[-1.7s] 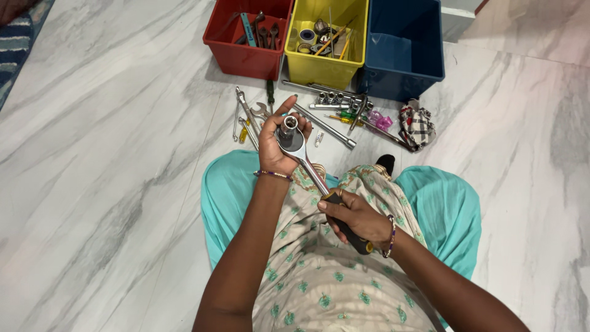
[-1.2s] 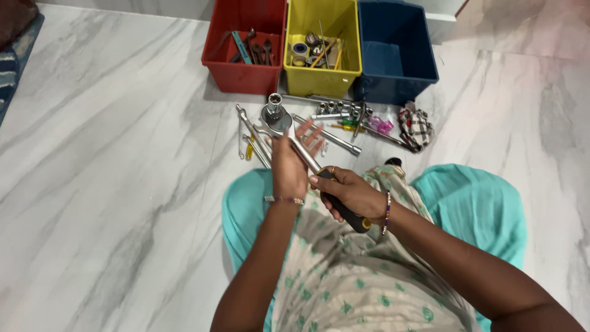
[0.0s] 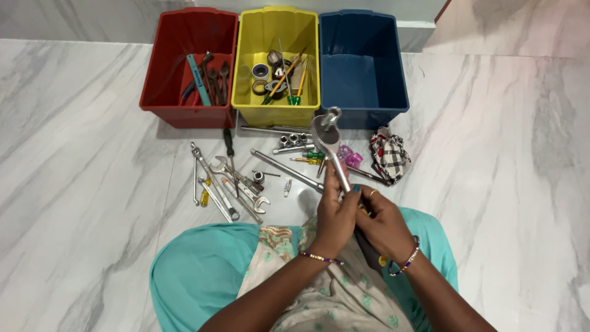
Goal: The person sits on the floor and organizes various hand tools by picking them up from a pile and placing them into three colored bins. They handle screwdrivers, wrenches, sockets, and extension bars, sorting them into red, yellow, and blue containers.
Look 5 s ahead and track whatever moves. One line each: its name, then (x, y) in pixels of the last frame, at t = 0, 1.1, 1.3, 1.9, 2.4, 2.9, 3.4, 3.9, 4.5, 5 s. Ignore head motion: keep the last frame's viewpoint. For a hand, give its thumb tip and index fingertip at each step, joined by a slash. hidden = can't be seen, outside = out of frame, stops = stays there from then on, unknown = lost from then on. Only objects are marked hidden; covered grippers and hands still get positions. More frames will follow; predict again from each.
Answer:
ratchet wrench with black and yellow handle: (348, 189) (369, 86) (371, 86) (372, 94) (369, 93) (369, 102) (369, 92) stops
left hand: (355, 192)/(333, 158) (372, 81)/(369, 86) (370, 85)/(364, 86) (370, 99)/(367, 98) (370, 105)/(368, 104) (370, 110)/(367, 107) (362, 88)/(363, 83) (324, 116)/(325, 114) (290, 189)/(288, 188) (290, 188)/(288, 189)
right hand: (352, 208)/(349, 193) (371, 89)/(375, 94) (368, 87)/(374, 92) (366, 94)/(373, 100) (363, 100)/(374, 101) (370, 120)/(374, 118) (367, 89)/(366, 84) (325, 123)/(325, 118) (306, 192)/(306, 181) (307, 195)/(307, 187)

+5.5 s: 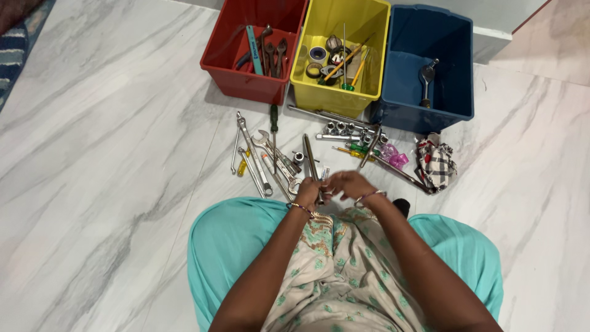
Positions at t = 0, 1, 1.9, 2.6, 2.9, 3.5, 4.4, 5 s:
long steel socket extension bar: (313, 169) (366, 212) (390, 250) (367, 199) (380, 184) (322, 241) (320, 211) (317, 213)
left hand: (321, 179)/(320, 182) (371, 253)/(369, 242) (386, 291)/(399, 285) (361, 234)/(371, 233) (362, 241)/(358, 221) (284, 167)/(297, 183) (280, 143)/(293, 141) (282, 136)/(290, 157)
right hand: (334, 182)/(326, 183) (383, 139)/(371, 149) (428, 154)/(422, 164) (359, 210)/(354, 187) (377, 186)/(367, 172) (332, 247)/(318, 257) (347, 241)/(349, 271) (335, 253)/(339, 267)

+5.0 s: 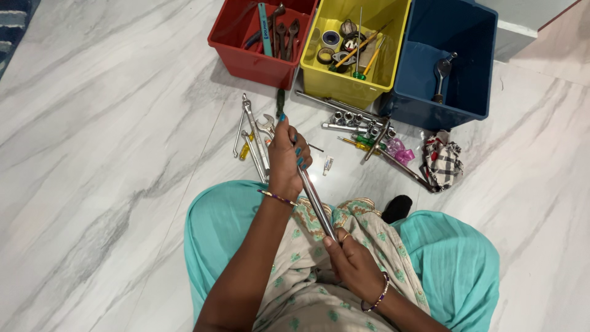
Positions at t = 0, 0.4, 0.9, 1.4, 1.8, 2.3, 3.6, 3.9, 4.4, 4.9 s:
long steel socket extension bar: (313, 198) (332, 181) (350, 170) (345, 171) (361, 194) (363, 203) (361, 156) (360, 177) (369, 158) (419, 143)
left hand: (283, 118)/(290, 140) (329, 134)/(328, 148) (366, 186)/(364, 172) (356, 181)/(357, 167) (362, 199)/(367, 186) (363, 199)/(373, 199) (364, 175)/(362, 146) (396, 197)/(404, 167) (376, 189)/(366, 163) (431, 172)/(414, 142)
right hand: (328, 239)/(331, 253) (351, 220)/(337, 240) (366, 214)/(349, 226) (361, 217)/(351, 230) (377, 185)/(376, 160) (394, 170)/(388, 150) (362, 196)/(357, 177) (354, 202)/(352, 184) (364, 199)/(365, 181) (421, 178)/(414, 165)

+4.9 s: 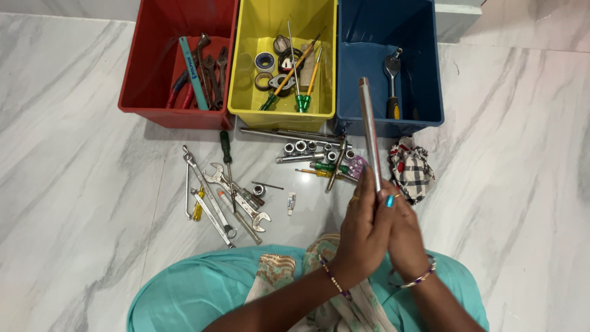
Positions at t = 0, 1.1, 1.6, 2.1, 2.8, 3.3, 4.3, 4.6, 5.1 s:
long steel socket extension bar: (374, 164) (384, 98) (380, 91) (375, 94) (376, 101) (380, 96) (380, 86) stops
left hand: (388, 204)/(366, 169) (388, 98)/(387, 97) (381, 92)/(384, 95) (380, 93)/(377, 106) (382, 100)/(380, 115) (383, 95)/(381, 106) (380, 81)/(377, 73) (320, 130)/(319, 121) (272, 159)/(271, 154)
right hand: (384, 200)/(376, 182) (386, 120)/(387, 116) (382, 91)/(381, 97) (379, 117)/(380, 116) (383, 130)/(385, 128) (380, 110)/(385, 107) (375, 88)/(371, 75) (323, 137)/(320, 125) (276, 161)/(274, 151)

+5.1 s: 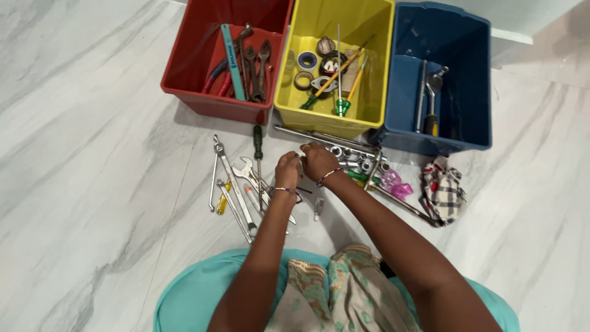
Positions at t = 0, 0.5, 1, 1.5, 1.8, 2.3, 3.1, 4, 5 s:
long steel sliding T-handle bar: (328, 141) (327, 145) (328, 154) (341, 168) (361, 189) (325, 239) (321, 263) (329, 266) (375, 239)
left hand: (298, 156)/(297, 152) (290, 154)/(297, 155) (273, 168)/(291, 170) (305, 161)/(320, 168) (324, 171)/(345, 180) (322, 209)/(324, 209) (318, 262)/(330, 247) (325, 272)/(335, 252) (344, 262)/(349, 262)
right hand: (304, 160)/(302, 149) (295, 148)/(296, 141) (295, 165)/(296, 150) (321, 179)/(318, 164) (351, 182)/(350, 168) (338, 268)/(325, 258) (367, 174)/(348, 179) (379, 172)/(365, 174) (409, 196)/(386, 208)

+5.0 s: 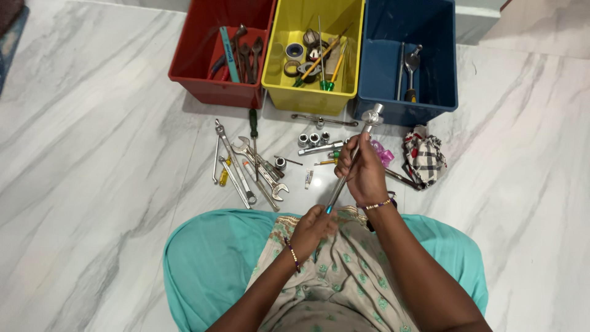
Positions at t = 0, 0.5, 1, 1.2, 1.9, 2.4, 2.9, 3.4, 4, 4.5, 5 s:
long steel sliding T-handle bar: (345, 177) (298, 221) (299, 193) (317, 195) (364, 177) (377, 161) (379, 151) (380, 150) (378, 149) (376, 141) (380, 132)
left hand: (328, 213)/(334, 216) (297, 200)/(316, 197) (310, 208)/(309, 183) (328, 209)/(328, 183) (367, 227)/(360, 197) (378, 231)/(371, 208) (371, 217)/(369, 197) (372, 207)/(371, 190) (370, 198)/(372, 182) (369, 187)/(371, 173) (373, 173)/(374, 159)
right hand: (368, 134)/(351, 147) (311, 227)/(294, 214) (346, 249)/(334, 229) (345, 242)/(329, 226) (371, 227)/(361, 210) (383, 216)/(374, 198) (381, 205)/(375, 188) (384, 199)/(377, 184) (382, 190)/(374, 177) (378, 183)/(373, 172) (383, 172)/(377, 160)

